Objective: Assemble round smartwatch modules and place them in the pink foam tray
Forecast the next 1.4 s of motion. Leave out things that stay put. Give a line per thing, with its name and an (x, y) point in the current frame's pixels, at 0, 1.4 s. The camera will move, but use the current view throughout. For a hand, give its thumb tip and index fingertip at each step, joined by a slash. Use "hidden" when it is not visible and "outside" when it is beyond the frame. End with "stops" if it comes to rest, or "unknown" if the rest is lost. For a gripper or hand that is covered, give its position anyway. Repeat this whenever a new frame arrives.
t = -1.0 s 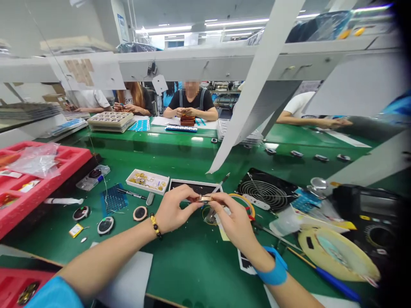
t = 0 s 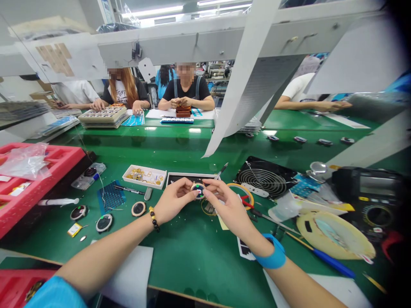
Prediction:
left hand: (201, 193)/(196, 192) (200, 203)/(201, 189)
right hand: (204, 190)/(203, 182) (200, 198)/(198, 183)

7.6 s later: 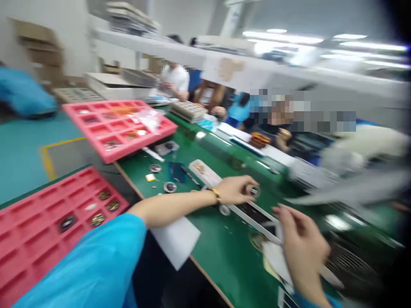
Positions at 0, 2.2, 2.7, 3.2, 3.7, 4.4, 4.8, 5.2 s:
round rose-gold smartwatch module: (253, 191) hidden hidden (263, 214) (267, 214) (267, 220) stops

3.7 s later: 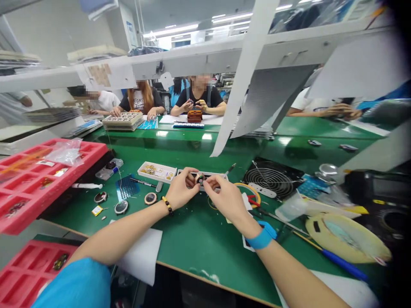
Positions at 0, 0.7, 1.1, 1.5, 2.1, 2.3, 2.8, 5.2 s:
left hand: (200, 186)/(199, 174) (200, 190)/(204, 185) (201, 191)/(205, 184) (201, 191)/(205, 183) (201, 191)/(205, 185) (202, 190)/(205, 184) (202, 184)/(199, 176) (207, 191)/(200, 170)
right hand: (204, 183)/(206, 184) (206, 190)/(206, 192) (206, 191)/(208, 192) (206, 190)/(208, 191) (208, 193)/(211, 194) (209, 194)/(211, 195) (201, 192)/(192, 186) (209, 177)/(191, 175)

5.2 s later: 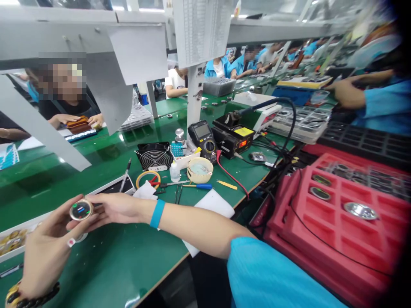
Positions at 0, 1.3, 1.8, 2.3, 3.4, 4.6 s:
right hand: (88, 199)/(67, 213) (85, 200)/(75, 214) (92, 201)/(74, 214) (93, 201)/(75, 213) (84, 200)/(79, 210) (73, 215)/(74, 202)

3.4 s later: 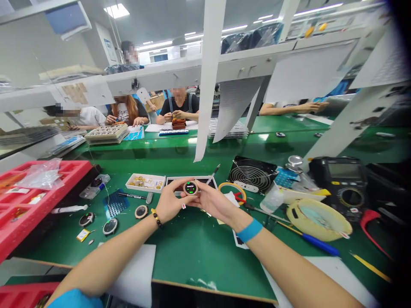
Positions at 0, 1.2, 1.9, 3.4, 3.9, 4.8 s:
round rose-gold smartwatch module: (190, 188) (190, 185) (189, 182) (180, 195) (171, 191) (178, 200)
long white film backing strip: (209, 77) (209, 77) (209, 77) (208, 40) (166, 22) outside
left hand: (195, 198)/(193, 179) (189, 191)/(192, 177) (188, 181)/(192, 182) (190, 189)/(193, 188) (188, 187)/(186, 195) (198, 204)/(194, 208)
right hand: (194, 181)/(182, 185) (193, 188)/(184, 178) (197, 182)/(191, 180) (195, 156)/(197, 144) (182, 167)/(182, 165) (203, 151)/(200, 133)

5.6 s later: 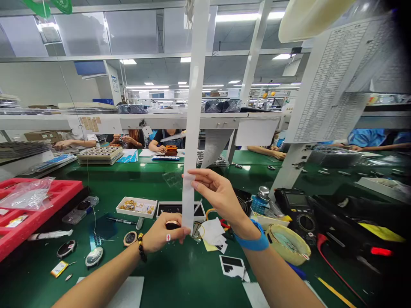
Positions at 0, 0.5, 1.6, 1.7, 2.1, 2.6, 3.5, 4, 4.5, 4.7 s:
round rose-gold smartwatch module: (173, 225) (172, 224) (172, 223) (172, 223) (173, 223) (172, 223) (171, 211) (169, 208) stops
long white film backing strip: (194, 111) (196, 113) (195, 114) (196, 115) (196, 116) (201, 119) (197, 134) stops
left hand: (192, 231)/(186, 236) (191, 228)/(185, 233) (191, 228)/(184, 233) (191, 228)/(185, 233) (190, 229)/(184, 234) (191, 226)/(184, 232) (171, 198)/(179, 204) (168, 200)/(173, 200) (170, 206)/(174, 199) (171, 209)/(174, 199)
right hand: (193, 183)/(186, 173) (194, 181)/(187, 171) (194, 181)/(187, 172) (195, 181)/(188, 172) (196, 177)/(189, 170) (197, 176)/(195, 175) (177, 194)/(177, 196) (172, 205)/(170, 200) stops

